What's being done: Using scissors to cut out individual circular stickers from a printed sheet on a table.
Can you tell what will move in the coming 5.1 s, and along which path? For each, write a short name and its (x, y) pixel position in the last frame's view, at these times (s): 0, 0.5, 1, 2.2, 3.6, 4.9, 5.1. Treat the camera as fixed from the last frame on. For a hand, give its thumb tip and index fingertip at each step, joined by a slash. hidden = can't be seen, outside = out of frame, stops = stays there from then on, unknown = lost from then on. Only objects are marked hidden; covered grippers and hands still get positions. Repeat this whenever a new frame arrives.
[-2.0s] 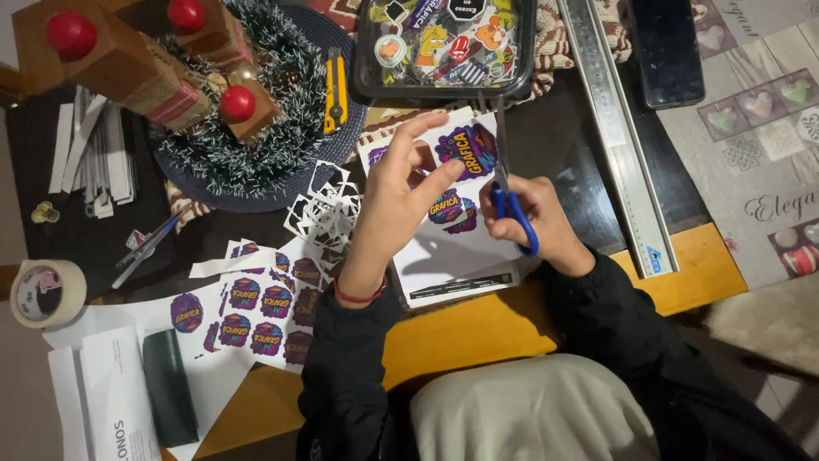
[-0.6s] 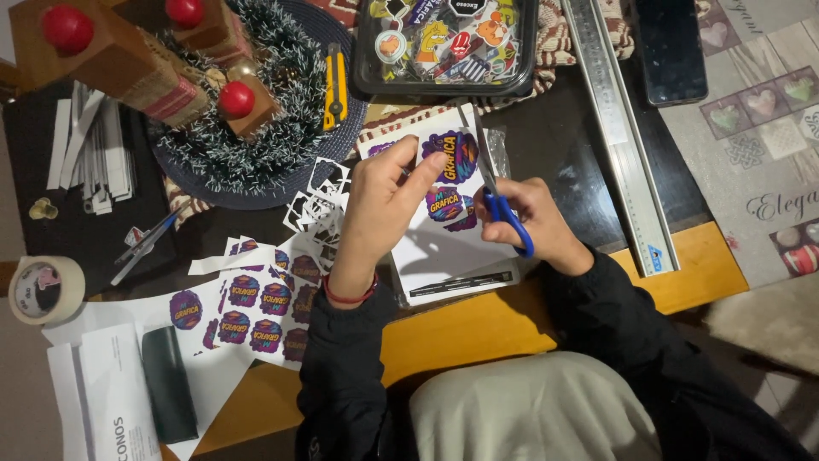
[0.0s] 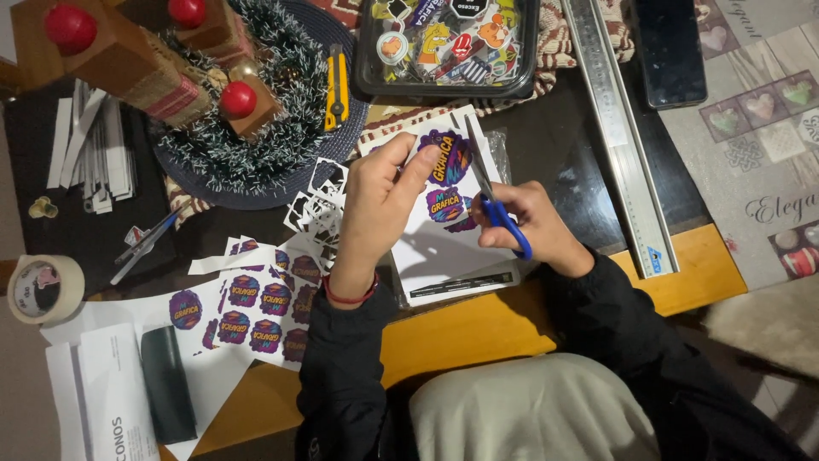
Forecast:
purple GRAFICA sticker: (443, 158) (464, 165) (460, 165) (463, 156) (453, 153) (452, 154) (466, 162)
left hand: (430, 151)/(420, 181) (454, 160)/(434, 192) (448, 160)/(432, 193) (454, 161)/(421, 195) (443, 152)/(410, 190) (440, 155)/(408, 193) (460, 165)/(430, 201)

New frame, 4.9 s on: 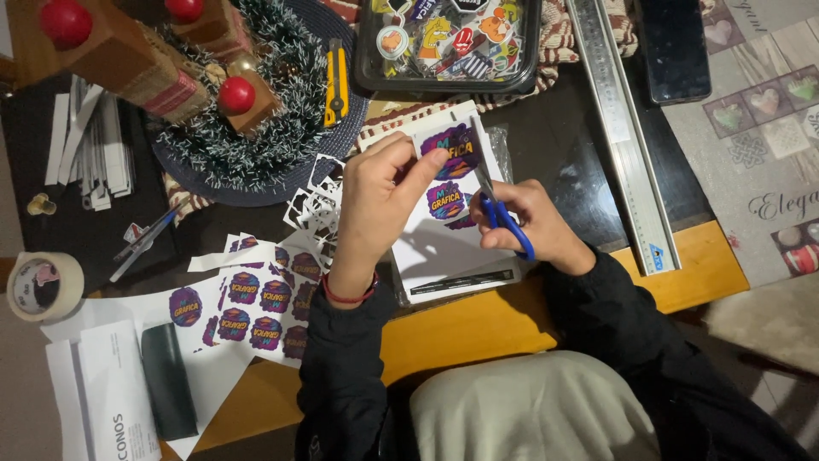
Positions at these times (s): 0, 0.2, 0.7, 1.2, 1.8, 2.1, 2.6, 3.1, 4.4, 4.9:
blue-handled scissors: (488, 193) (499, 191) (506, 187) (500, 190) (487, 196) (485, 196) (504, 190) (504, 189) (483, 198) (496, 196)
purple GRAFICA sticker: (452, 151) (466, 160) (482, 170) (462, 161) (444, 156) (444, 155) (474, 164) (470, 161) (449, 162) (465, 165)
left hand: (439, 152)/(407, 190) (460, 162)/(430, 199) (480, 179)/(441, 208) (453, 169)/(429, 196) (434, 151)/(414, 186) (433, 150)/(413, 186) (465, 165)/(428, 203) (461, 162)/(431, 200) (444, 153)/(416, 189) (457, 158)/(426, 195)
right hand: (470, 247)/(479, 227) (483, 248)/(473, 222) (493, 242)/(481, 215) (480, 241)/(483, 219) (473, 251)/(478, 229) (470, 251)/(478, 230) (488, 248)/(474, 218) (485, 242)/(483, 221) (469, 253)/(473, 230) (483, 254)/(471, 224)

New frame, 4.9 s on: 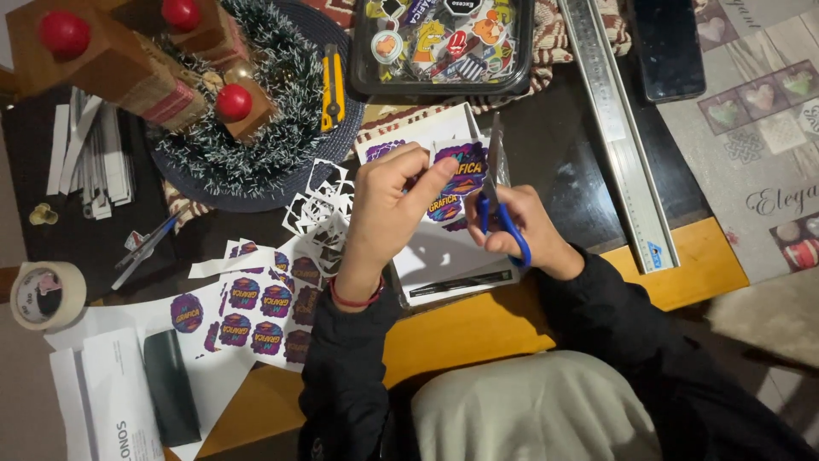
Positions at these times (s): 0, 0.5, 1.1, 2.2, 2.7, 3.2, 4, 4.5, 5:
blue-handled scissors: (491, 197) (490, 193) (501, 195) (506, 195) (495, 194) (486, 195) (478, 202) stops
purple GRAFICA sticker: (459, 168) (456, 166) (473, 177) (491, 184) (463, 177) (446, 172) (427, 163) (421, 164) (431, 172)
left hand: (451, 161)/(422, 198) (448, 159)/(419, 200) (462, 171)/(428, 206) (487, 197)/(458, 230) (451, 179)/(434, 207) (438, 163)/(415, 200) (431, 151)/(426, 168) (429, 149)/(422, 167) (444, 157)/(434, 173)
right hand: (480, 256)/(468, 226) (472, 250)/(471, 226) (487, 254)/(475, 221) (480, 249)/(469, 223) (476, 246)/(475, 225) (473, 249)/(474, 228) (463, 255)/(469, 233) (460, 257)/(468, 235) (464, 264)/(460, 235)

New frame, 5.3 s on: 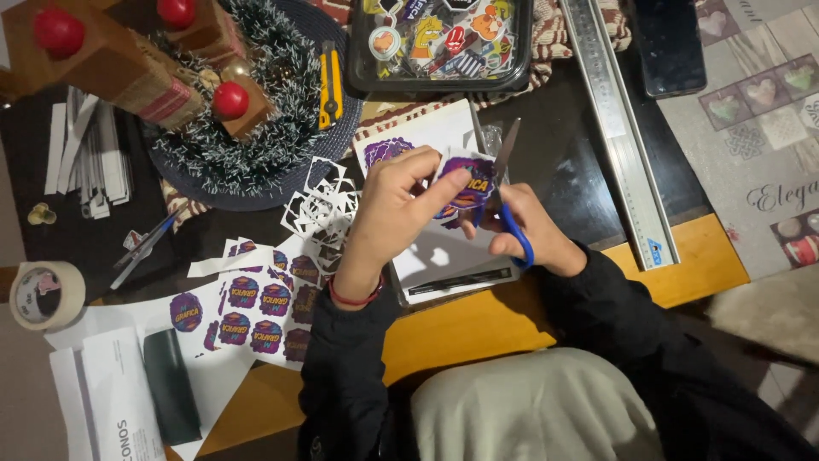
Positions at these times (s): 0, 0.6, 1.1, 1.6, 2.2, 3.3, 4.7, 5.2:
blue-handled scissors: (495, 196) (502, 194) (493, 195) (484, 196) (471, 206) stops
purple GRAFICA sticker: (467, 182) (478, 185) (460, 181) (441, 174) (421, 165) (433, 168) (431, 169) (426, 167)
left hand: (466, 173)/(440, 194) (478, 183)/(454, 214) (454, 176)/(426, 200) (441, 164)/(430, 181) (433, 153)/(428, 159) (432, 150)/(436, 158) (430, 150)/(431, 165) (431, 149)/(428, 165)
right hand: (486, 261)/(466, 225) (491, 254)/(464, 220) (480, 257)/(472, 229) (472, 253)/(473, 229) (462, 261)/(464, 236) (464, 263)/(458, 234) (464, 257)/(468, 234) (460, 258)/(466, 235)

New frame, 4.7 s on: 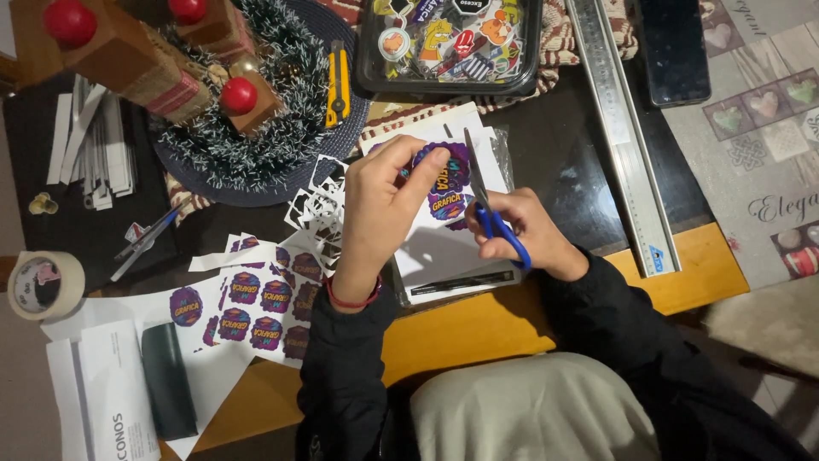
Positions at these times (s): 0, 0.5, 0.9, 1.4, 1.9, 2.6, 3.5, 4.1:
blue-handled scissors: (482, 204) (480, 205) (490, 202) (496, 200) (488, 198) (500, 198) (489, 197) (482, 199)
purple GRAFICA sticker: (440, 169) (436, 167) (454, 175) (464, 178) (450, 174) (470, 181) (456, 190) (439, 183)
left hand: (440, 150)/(440, 165) (441, 149)/(437, 166) (454, 157)/(449, 177) (463, 162)/(453, 185) (452, 159)/(448, 172) (467, 165)/(462, 184) (452, 172)/(448, 192) (445, 167)/(441, 175)

